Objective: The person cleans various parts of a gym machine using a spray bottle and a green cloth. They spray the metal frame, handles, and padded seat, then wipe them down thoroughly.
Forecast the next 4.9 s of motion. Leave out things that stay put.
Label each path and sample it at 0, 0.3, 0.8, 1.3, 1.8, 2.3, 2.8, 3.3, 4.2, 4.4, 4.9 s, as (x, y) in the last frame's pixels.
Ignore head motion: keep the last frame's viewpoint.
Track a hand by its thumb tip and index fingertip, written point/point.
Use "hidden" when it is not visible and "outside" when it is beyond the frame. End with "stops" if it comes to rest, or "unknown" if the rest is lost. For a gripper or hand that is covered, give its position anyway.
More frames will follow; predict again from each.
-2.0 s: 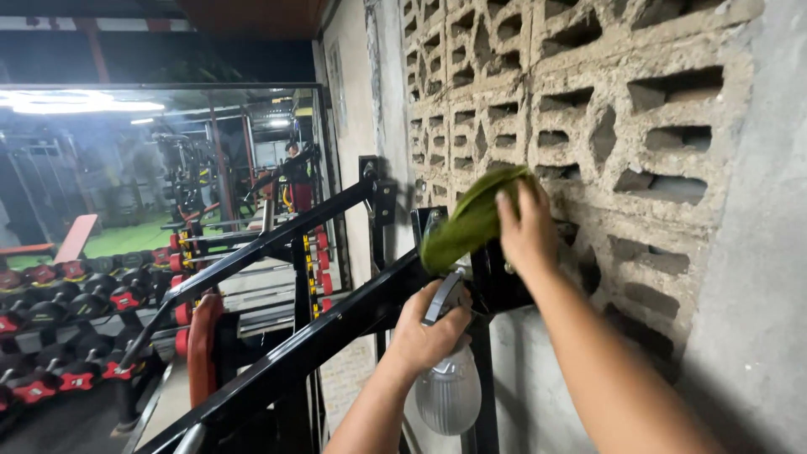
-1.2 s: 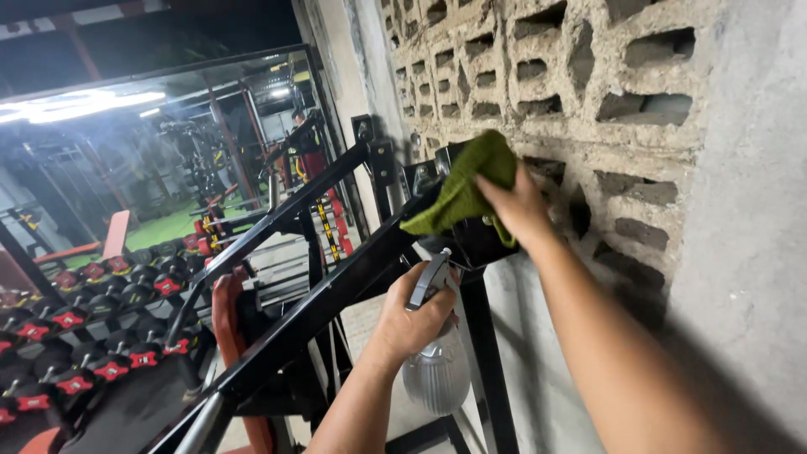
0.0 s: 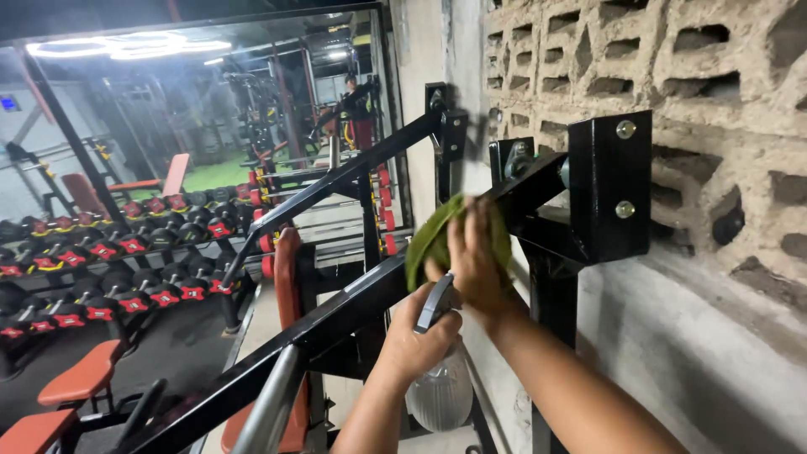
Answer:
grey translucent spray bottle: (439, 368) (432, 375) (392, 426) outside outside outside outside outside outside outside outside
green cloth: (454, 242) (501, 190) (485, 234) (344, 308) (341, 315) (314, 367) (324, 388) (317, 386) (332, 440) outside (510, 355)
left hand: (456, 318)/(460, 303) (450, 325)/(456, 310) (408, 370)/(416, 353) (323, 417)/(326, 399) outside outside/(303, 447) outside/(299, 451) outside outside outside outside
right hand: (442, 248)/(474, 202) (493, 177)/(537, 145) (479, 238)/(485, 206) (329, 344)/(313, 301) (329, 326)/(311, 284) (290, 382)/(266, 364) (289, 402)/(272, 377) (285, 395)/(266, 376) outside outside (504, 396)/(490, 355)

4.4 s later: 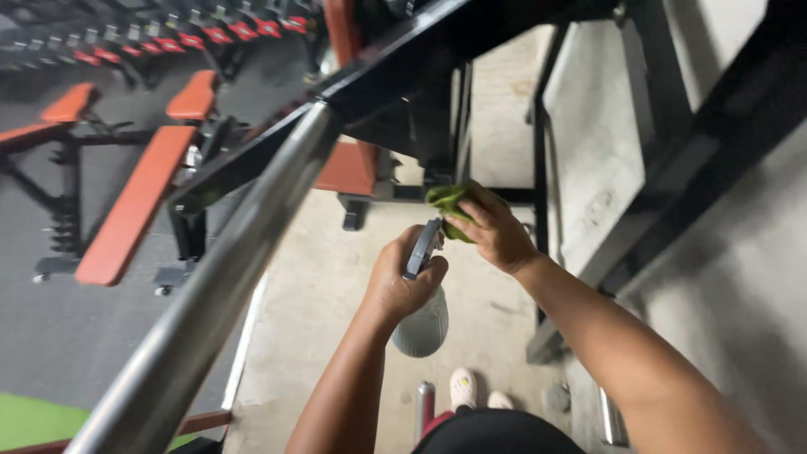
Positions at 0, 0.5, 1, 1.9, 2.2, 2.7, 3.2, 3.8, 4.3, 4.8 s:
grey translucent spray bottle: (420, 304) (530, 311) (554, 292) (594, 277) (546, 296) (547, 354) (530, 396) (557, 320) (573, 336) (603, 311)
green cloth: (459, 211) (683, 132) (706, 88) (679, 92) (636, 175) (614, 240) (577, 306) (657, 251) (578, 290) (594, 255)
left hand: (435, 262)/(438, 243) (572, 271)/(566, 251) (599, 255)/(596, 236) (637, 239)/(638, 215) (577, 253)/(575, 238) (579, 323)/(575, 301) (563, 366)/(560, 343) (592, 297)/(589, 276) (617, 313)/(611, 298) (650, 283)/(645, 262)
right hand: (471, 228)/(448, 217) (649, 179)/(653, 128) (704, 114)/(717, 85) (701, 105)/(713, 89) (630, 213)/(634, 179) (622, 274)/(626, 269) (567, 339)/(573, 322) (669, 250)/(668, 243) (585, 281)/(577, 282) (603, 245)/(589, 242)

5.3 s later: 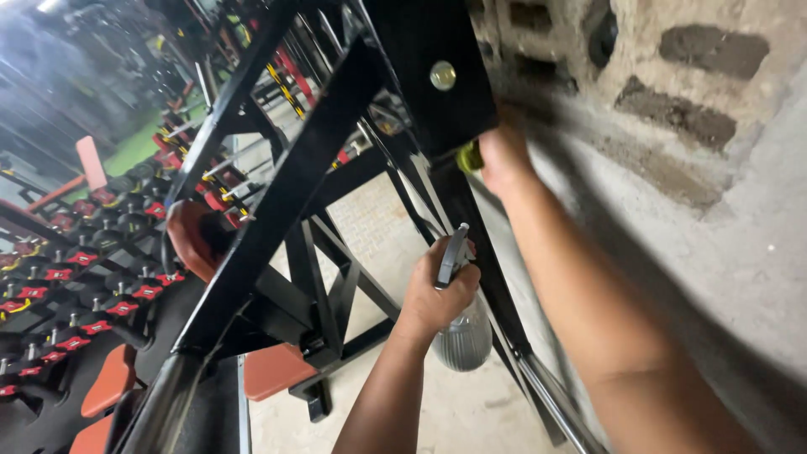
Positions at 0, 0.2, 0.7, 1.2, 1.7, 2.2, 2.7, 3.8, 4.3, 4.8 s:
grey translucent spray bottle: (460, 318) (460, 317) (402, 362) (287, 381) (264, 398) (237, 435) (244, 442) (210, 430) (224, 407) (253, 413)
green cloth: (472, 156) (486, 196) (492, 298) (271, 57) (262, 73) (241, 188) (189, 232) hidden (283, 276) (311, 318)
left hand: (470, 269)/(472, 251) (468, 272)/(464, 256) (404, 311)/(402, 298) (281, 326)/(283, 302) (260, 348)/(265, 317) (237, 388)/(245, 354) (239, 392)/(231, 370) (204, 382)/(200, 360) (218, 360)/(216, 342) (248, 360)/(242, 340)
right hand: (476, 112)/(468, 108) (496, 185)/(487, 175) (498, 274)/(488, 285) (277, 97)/(263, 33) (271, 117)/(263, 62) (259, 234)/(243, 175) (209, 280)/(169, 234) (233, 254)/(226, 233) (285, 283)/(280, 265) (314, 336)/(302, 317)

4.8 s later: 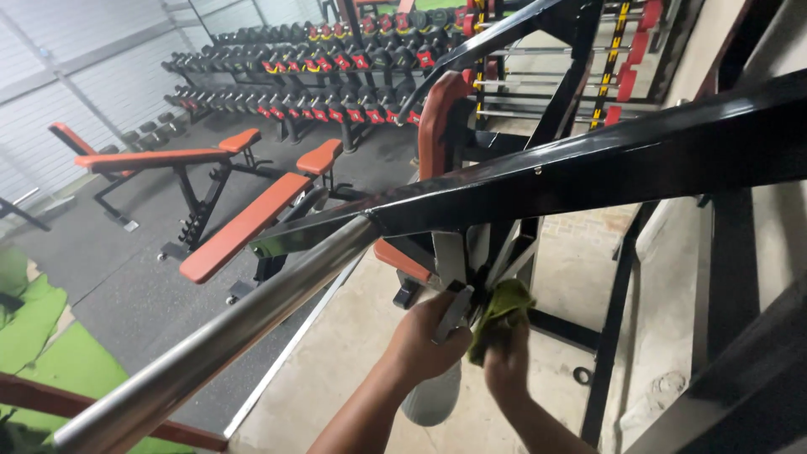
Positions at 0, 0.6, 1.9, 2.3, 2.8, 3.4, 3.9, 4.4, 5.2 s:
grey translucent spray bottle: (434, 376) (425, 390) (398, 409) (362, 403) (365, 400) (380, 406) (394, 434) outside outside
green cloth: (502, 315) (516, 278) (743, 158) (462, 213) (469, 274) (490, 290) (420, 242) (389, 243) (278, 310)
left hand: (464, 329)/(465, 302) (455, 347)/(457, 327) (433, 370)/(439, 351) (390, 360)/(398, 336) (390, 361)/(401, 334) (402, 366)/(411, 344) (412, 389)/(417, 359) (376, 410)/(382, 375) (264, 451)/(261, 403)
right hand: (491, 333)/(495, 307) (510, 292)/(519, 266) (692, 203)/(738, 153) (444, 231)/(434, 204) (449, 289)/(440, 266) (474, 309)/(457, 291) (421, 248)/(422, 223) (390, 234)/(391, 230) (220, 322)/(244, 317)

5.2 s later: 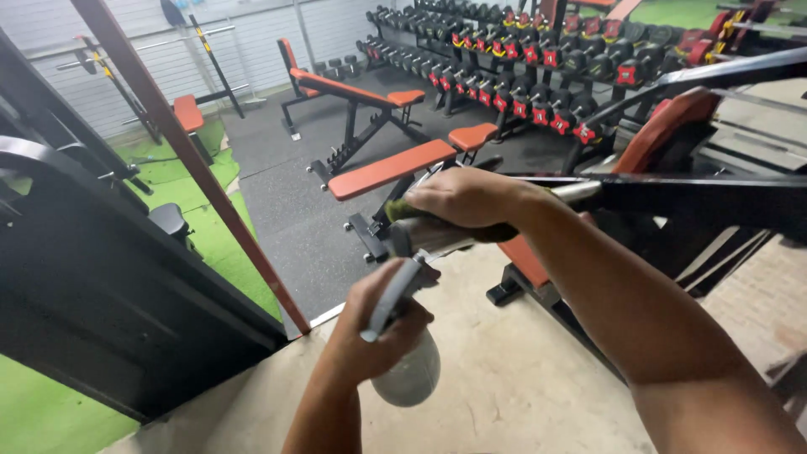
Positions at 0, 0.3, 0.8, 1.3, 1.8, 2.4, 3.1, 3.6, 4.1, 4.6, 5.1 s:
grey translucent spray bottle: (403, 349) (396, 339) (407, 330) (399, 355) (410, 359) (386, 359) (429, 267) (427, 230) (470, 235) (527, 230) (544, 245)
green cloth: (448, 219) (452, 230) (496, 243) (561, 231) (617, 242) (591, 254) (603, 222) (636, 289) (672, 246) (668, 281) outside
left hand: (417, 313)/(427, 277) (408, 297)/(422, 265) (423, 288)/(437, 265) (428, 316)/(442, 290) (442, 322)/(454, 287) (416, 320)/(427, 294) (467, 241)/(480, 222) (457, 219)/(478, 210) (504, 227)/(528, 226) (568, 231)/(598, 233) (583, 256)/(602, 266)
right hand: (408, 206)/(414, 216) (442, 241)/(446, 218) (455, 249)/(481, 221) (583, 223)/(579, 205) (641, 219)/(635, 237) (607, 224)/(615, 243) (624, 192)/(615, 195) (673, 272)/(649, 280) (719, 219)/(685, 235) (718, 273)/(679, 285) outside

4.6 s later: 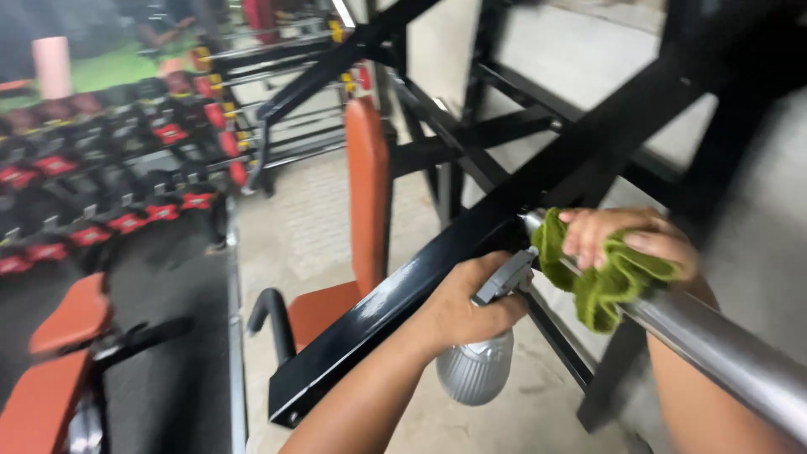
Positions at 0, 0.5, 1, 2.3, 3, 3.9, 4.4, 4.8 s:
grey translucent spray bottle: (478, 344) (489, 334) (519, 397) (508, 437) (418, 368) (350, 308) (511, 342) (423, 269)
green cloth: (603, 270) outside outside outside (586, 206) outside (778, 310) (555, 325)
left hand: (520, 308)/(527, 285) (541, 311)/(555, 302) (587, 390)/(606, 388) (565, 406)/(580, 398) (458, 331)/(478, 316) (381, 277)/(408, 266) (569, 321)/(583, 308) (464, 237)/(477, 219)
right hand: (635, 242)/(602, 265) outside outside outside (596, 216)/(589, 173) outside (773, 355)/(783, 282) unknown

